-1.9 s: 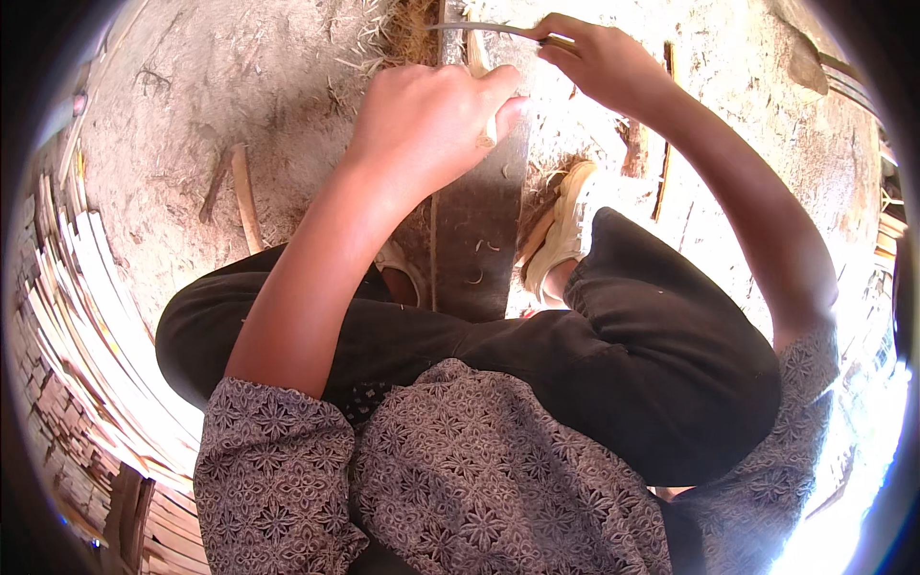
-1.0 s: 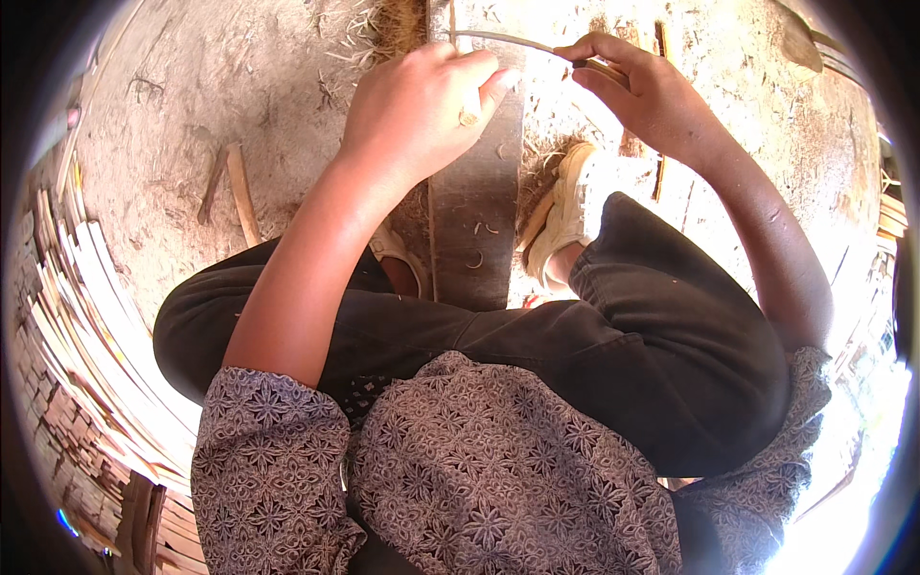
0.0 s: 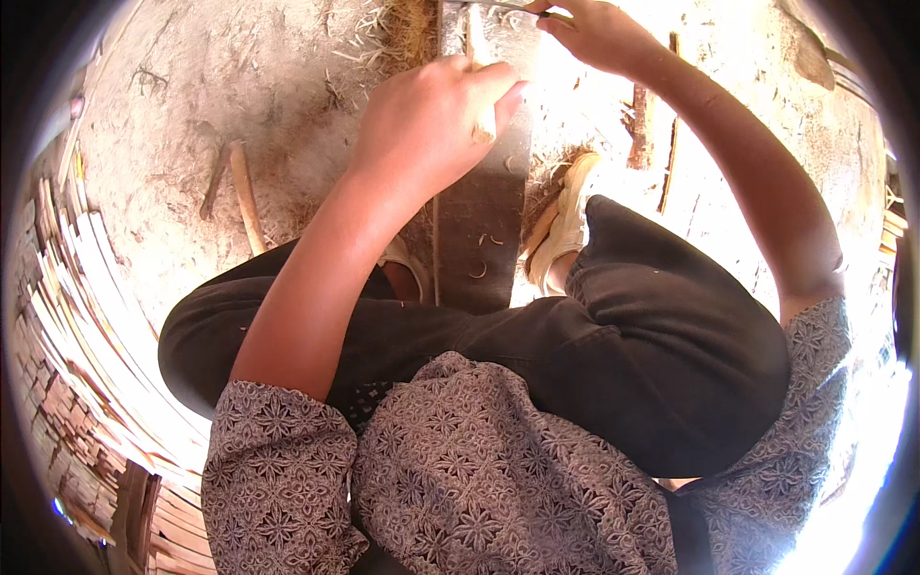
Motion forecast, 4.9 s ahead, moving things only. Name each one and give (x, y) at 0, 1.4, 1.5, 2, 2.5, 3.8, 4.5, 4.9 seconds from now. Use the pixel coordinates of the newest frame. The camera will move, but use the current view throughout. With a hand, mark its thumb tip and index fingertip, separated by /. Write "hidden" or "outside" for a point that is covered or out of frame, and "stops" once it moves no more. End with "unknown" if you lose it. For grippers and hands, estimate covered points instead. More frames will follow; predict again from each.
pale tapered wooden stick: (476, 60) (467, 103) (463, 107) (471, 124) (455, 96) (441, 84) (462, 109) (456, 100)
thin-bladed knife with dark handle: (520, 9) (544, 91) (518, 96) (513, 76) (508, 76) (442, 78) (518, 67) (469, 90)
left hand: (519, 93)/(501, 81) (482, 152)/(453, 147) (486, 154)/(456, 150) (492, 173)/(458, 170) (479, 131)/(447, 135) (479, 123)/(443, 124) (487, 157)/(455, 152) (484, 147)/(449, 146)
right hand: (546, 20)/(547, 16) (565, 116)/(545, 96) (549, 131)/(528, 110) (536, 115)/(521, 95) (540, 104)/(522, 84) (516, 104)/(494, 83) (541, 97)/(523, 78) (536, 113)/(516, 94)

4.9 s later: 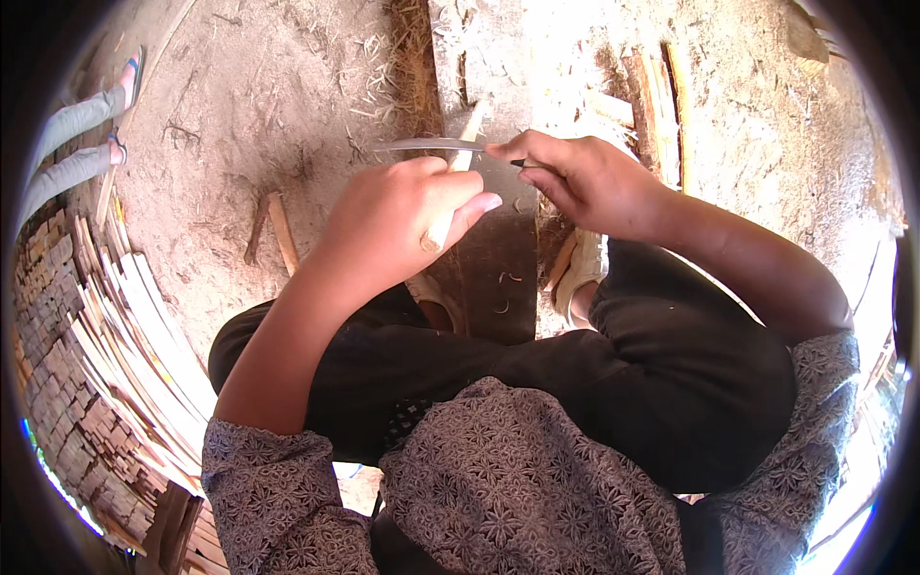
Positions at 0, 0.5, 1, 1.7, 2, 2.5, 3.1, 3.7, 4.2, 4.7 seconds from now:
thin-bladed knife with dark handle: (476, 147) (478, 135) (499, 120) (524, 115) (534, 110) (482, 133) (462, 136) (495, 140) (493, 134) (524, 109)
left hand: (487, 206)/(457, 206) (480, 193)/(460, 188) (476, 173)/(453, 182) (472, 187)/(458, 177) (456, 210)/(453, 204) (482, 196)/(461, 206) (457, 179)/(450, 190) (486, 219)/(463, 219) (490, 225)/(456, 228) (486, 207)/(459, 211)
right hand: (537, 161)/(519, 145) (537, 157)/(519, 136) (541, 146)/(522, 127) (554, 143)/(538, 123) (563, 132)/(550, 115) (539, 150)/(523, 132) (524, 146)/(515, 131) (542, 155)/(526, 144) (544, 140)/(532, 127) (547, 130)/(531, 115)

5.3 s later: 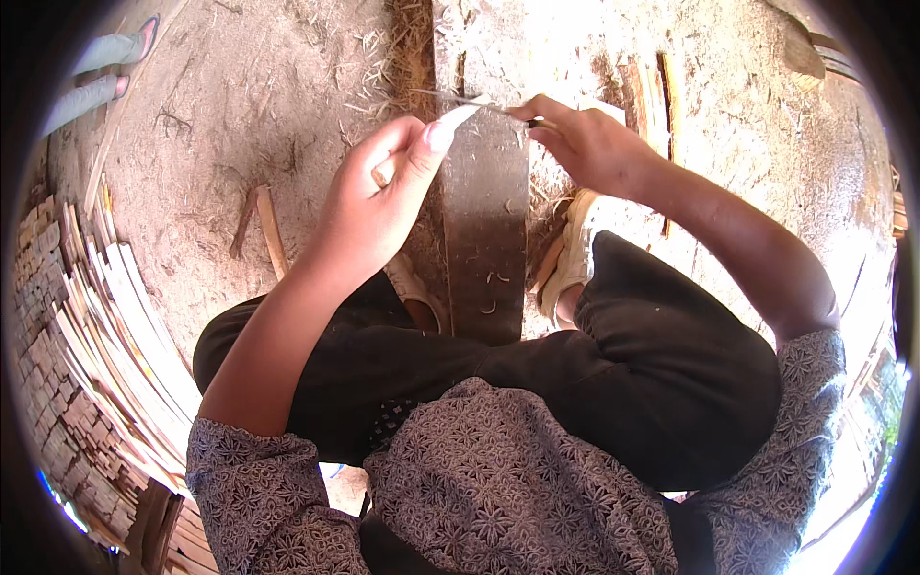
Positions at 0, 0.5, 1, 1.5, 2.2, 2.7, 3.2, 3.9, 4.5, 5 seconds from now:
pale tapered wooden stick: (437, 132) (454, 134) (462, 136) (455, 126) (445, 137) (450, 141) (467, 143) (471, 151) (474, 149) (479, 153)
thin-bladed knife with dark handle: (497, 111) (527, 106) (534, 100) (535, 109) (484, 118) (511, 109) (534, 104) (523, 115) (539, 104) (542, 105)
left hand: (436, 125)/(446, 150) (468, 151)/(458, 175) (477, 151)/(467, 166) (443, 121)/(443, 163) (472, 154)/(451, 165) (480, 168)/(458, 168) (482, 186)/(470, 182) (479, 191)/(468, 188) (483, 194)/(475, 189) (486, 195)/(473, 191)
right hand: (542, 134)/(531, 116) (538, 129)/(530, 110) (549, 124)/(542, 107) (536, 136)/(528, 117) (535, 138)/(522, 115) (542, 125)/(532, 111) (561, 133)/(548, 128) (551, 143)/(539, 125) (552, 129)/(539, 113) (551, 133)/(536, 119)

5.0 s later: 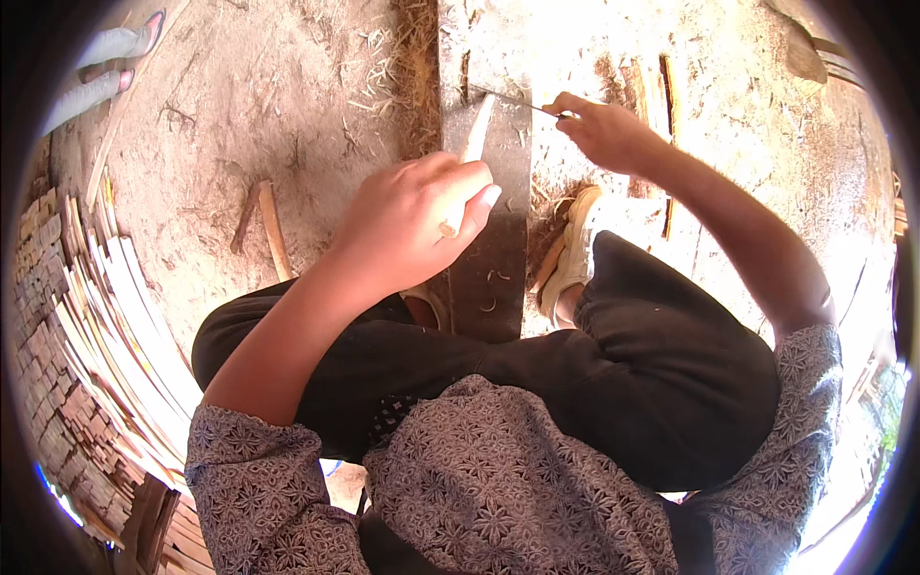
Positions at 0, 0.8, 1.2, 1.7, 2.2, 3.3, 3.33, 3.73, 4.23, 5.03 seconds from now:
pale tapered wooden stick: (471, 154) (456, 129) (447, 131) (452, 152) (434, 157) (456, 134) (457, 133) (436, 140) (430, 131) (434, 131)
thin-bladed knife with dark handle: (535, 106) (528, 104) (524, 107) (530, 119) (485, 131) (531, 106) (533, 106) (462, 118) (472, 106) (484, 103)
left hand: (479, 195)/(467, 191) (469, 160)/(451, 163) (460, 166)/(440, 166) (459, 191)/(453, 188) (438, 192)/(440, 183) (456, 164)/(445, 169) (454, 163)/(441, 169) (447, 150)/(447, 148) (435, 142)/(437, 144) (457, 165)/(439, 150)
right hand: (543, 134)/(529, 121) (531, 131)/(524, 115) (550, 123)/(543, 112) (556, 138)/(537, 119) (527, 156)/(509, 134) (545, 138)/(533, 118) (546, 134)/(533, 115) (516, 137)/(501, 115) (514, 132)/(496, 109) (515, 130)/(495, 109)

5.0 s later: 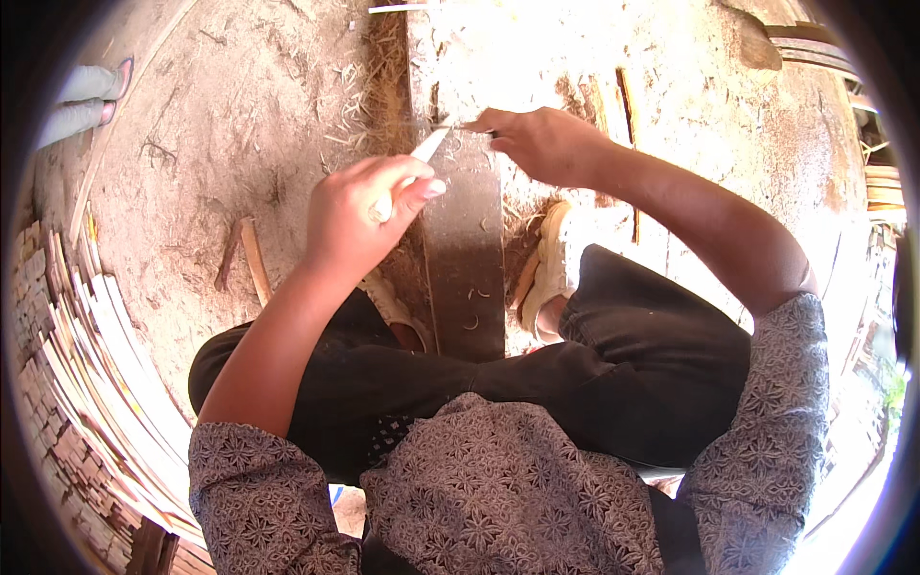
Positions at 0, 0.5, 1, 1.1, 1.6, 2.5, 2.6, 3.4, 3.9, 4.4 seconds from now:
pale tapered wooden stick: (420, 155) (419, 148) (421, 148) (417, 150) (427, 168) (432, 170) (421, 169) (435, 162) (437, 155) (439, 170)
thin-bladed knife with dark handle: (463, 128) (491, 124) (496, 123) (490, 125) (487, 124) (487, 128) (435, 141) (494, 122) (504, 124) (479, 122)
left hand: (442, 186)/(424, 173) (438, 181)/(420, 159) (410, 178)/(422, 147) (402, 181)/(420, 148) (409, 205)/(424, 189) (424, 213)/(431, 199) (423, 214)/(427, 201) (422, 203)/(430, 190) (429, 191)/(435, 176) (433, 203)/(436, 188)
right hand: (492, 152)/(473, 134) (502, 148)/(489, 129) (519, 140)/(507, 126) (512, 144)/(497, 128) (498, 154)/(480, 138) (501, 149)/(483, 134) (481, 161)/(460, 147) (505, 140)/(486, 127) (514, 147)/(495, 130) (505, 141)/(499, 133)

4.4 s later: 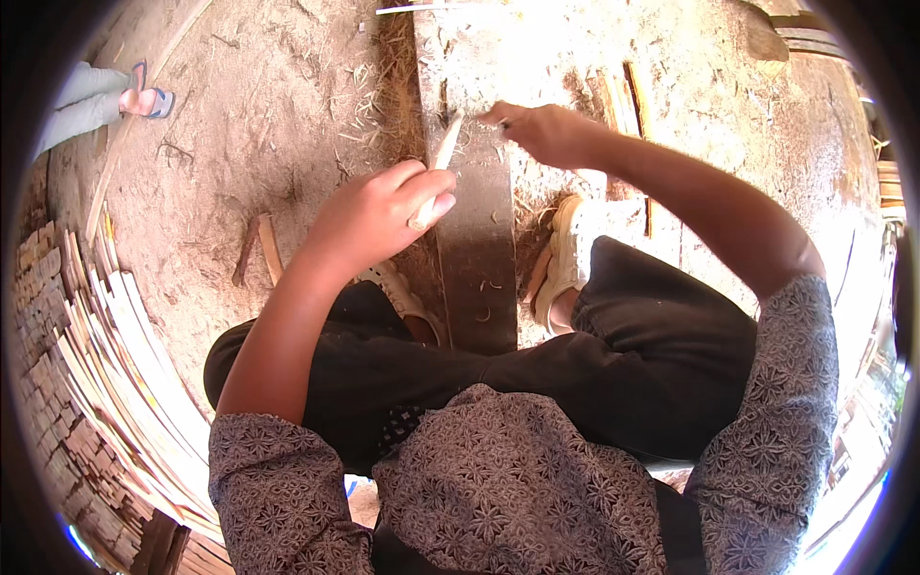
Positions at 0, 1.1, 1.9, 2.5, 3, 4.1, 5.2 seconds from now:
pale tapered wooden stick: (440, 164) (436, 157) (437, 162) (430, 151) (427, 153) (426, 164) (417, 163)
thin-bladed knife with dark handle: (480, 118) (490, 109) (498, 110) (495, 114) (501, 119) (496, 114) (449, 123)
left hand: (435, 196)/(437, 182) (427, 199)/(434, 188) (430, 204)/(438, 191) (417, 176)/(429, 163) (420, 174)/(431, 165) (438, 191)/(450, 168) (437, 192)/(424, 184)
right hand: (505, 134)/(501, 128) (503, 131)/(484, 120) (507, 138)/(483, 127) (499, 136)/(477, 121) (510, 137)/(505, 124) (503, 128)/(496, 116) (480, 142)/(471, 125)

